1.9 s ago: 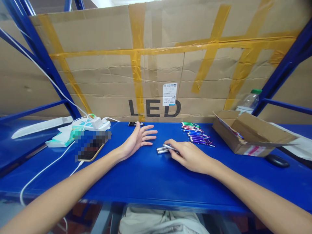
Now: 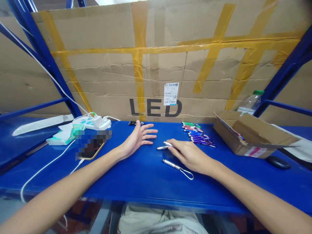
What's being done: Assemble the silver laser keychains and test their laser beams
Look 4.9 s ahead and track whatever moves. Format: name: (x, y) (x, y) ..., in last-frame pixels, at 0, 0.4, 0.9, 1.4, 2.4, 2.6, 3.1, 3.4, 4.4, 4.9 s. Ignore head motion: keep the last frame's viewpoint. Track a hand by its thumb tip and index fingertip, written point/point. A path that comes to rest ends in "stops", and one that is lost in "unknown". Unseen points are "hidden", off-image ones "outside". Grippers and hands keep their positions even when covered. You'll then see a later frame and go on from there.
silver laser keychain: (169, 144) (169, 143) (170, 144) (171, 147) (168, 150) (173, 143) (174, 142) (169, 150) (166, 154) (166, 154)
right hand: (169, 147)/(167, 148) (170, 148)/(164, 147) (170, 148)/(166, 149) (172, 148)/(168, 149) (169, 153)/(167, 154) (173, 148)/(172, 149) (174, 147)/(173, 149) (170, 153)/(170, 154) (168, 156)/(168, 158) (168, 156)/(167, 158)

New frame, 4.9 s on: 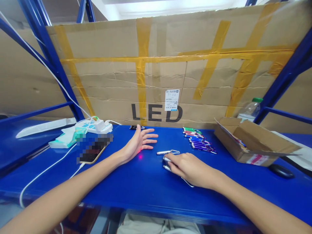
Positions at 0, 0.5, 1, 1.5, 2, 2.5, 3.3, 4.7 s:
silver laser keychain: (167, 160) (170, 152) (170, 153) (169, 152) (170, 151) (169, 158) (174, 163) (174, 163)
silver laser keychain: (164, 153) (164, 153) (164, 153) (164, 153) (164, 153) (164, 153) (167, 154) (171, 153)
right hand: (169, 162)/(168, 164) (173, 157)/(164, 149) (173, 159)/(164, 152) (172, 158)/(164, 154) (172, 156)/(165, 151) (169, 162)/(168, 162) (169, 154)/(169, 154) (172, 154)/(173, 159)

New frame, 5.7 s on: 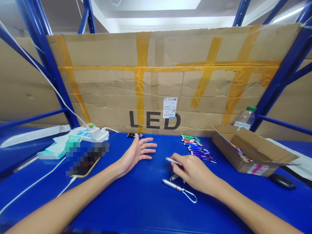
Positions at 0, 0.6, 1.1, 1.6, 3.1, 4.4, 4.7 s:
silver laser keychain: (172, 185) (172, 185) (172, 185) (172, 185) (172, 185) (167, 176) (159, 172)
silver laser keychain: (174, 177) (174, 177) (174, 177) (174, 177) (174, 177) (165, 173) (160, 170)
silver laser keychain: (172, 161) (174, 157) (171, 159) (171, 158) (170, 167) (163, 169) (159, 167)
left hand: (139, 131)/(154, 139) (139, 132)/(154, 139) (139, 131)/(154, 139) (138, 132)/(154, 139) (146, 135)/(155, 141) (166, 178)/(168, 173) (164, 175)/(165, 171)
right hand: (173, 161)/(175, 167) (174, 159)/(175, 165) (173, 162)/(170, 165) (173, 161)/(170, 163) (172, 167)/(171, 167) (173, 184)/(179, 179) (170, 171)/(174, 173)

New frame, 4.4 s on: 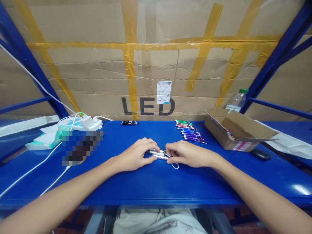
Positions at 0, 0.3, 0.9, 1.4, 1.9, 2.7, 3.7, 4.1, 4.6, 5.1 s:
silver laser keychain: (160, 157) (153, 154) (130, 129) (131, 128) (126, 129) stops
bunch of purple laser keychains: (192, 137) (192, 137) (192, 137) (188, 133) (188, 135) (178, 143) (158, 147) stops
left hand: (159, 159)/(161, 154) (158, 157)/(159, 153) (131, 129)/(133, 130) (135, 129)/(136, 126) (140, 133)/(141, 131) (144, 136)/(144, 134) (148, 137)/(149, 136) (150, 137)/(151, 137) (152, 141)/(149, 145) (155, 148)/(155, 147)
right hand: (166, 163)/(171, 159) (164, 152)/(167, 155) (167, 145)/(169, 147) (189, 136)/(190, 134) (195, 139)/(192, 135) (181, 147)/(181, 142) (163, 148)/(165, 148) (161, 146)/(161, 147) (160, 148)/(159, 148) (163, 140)/(162, 140)

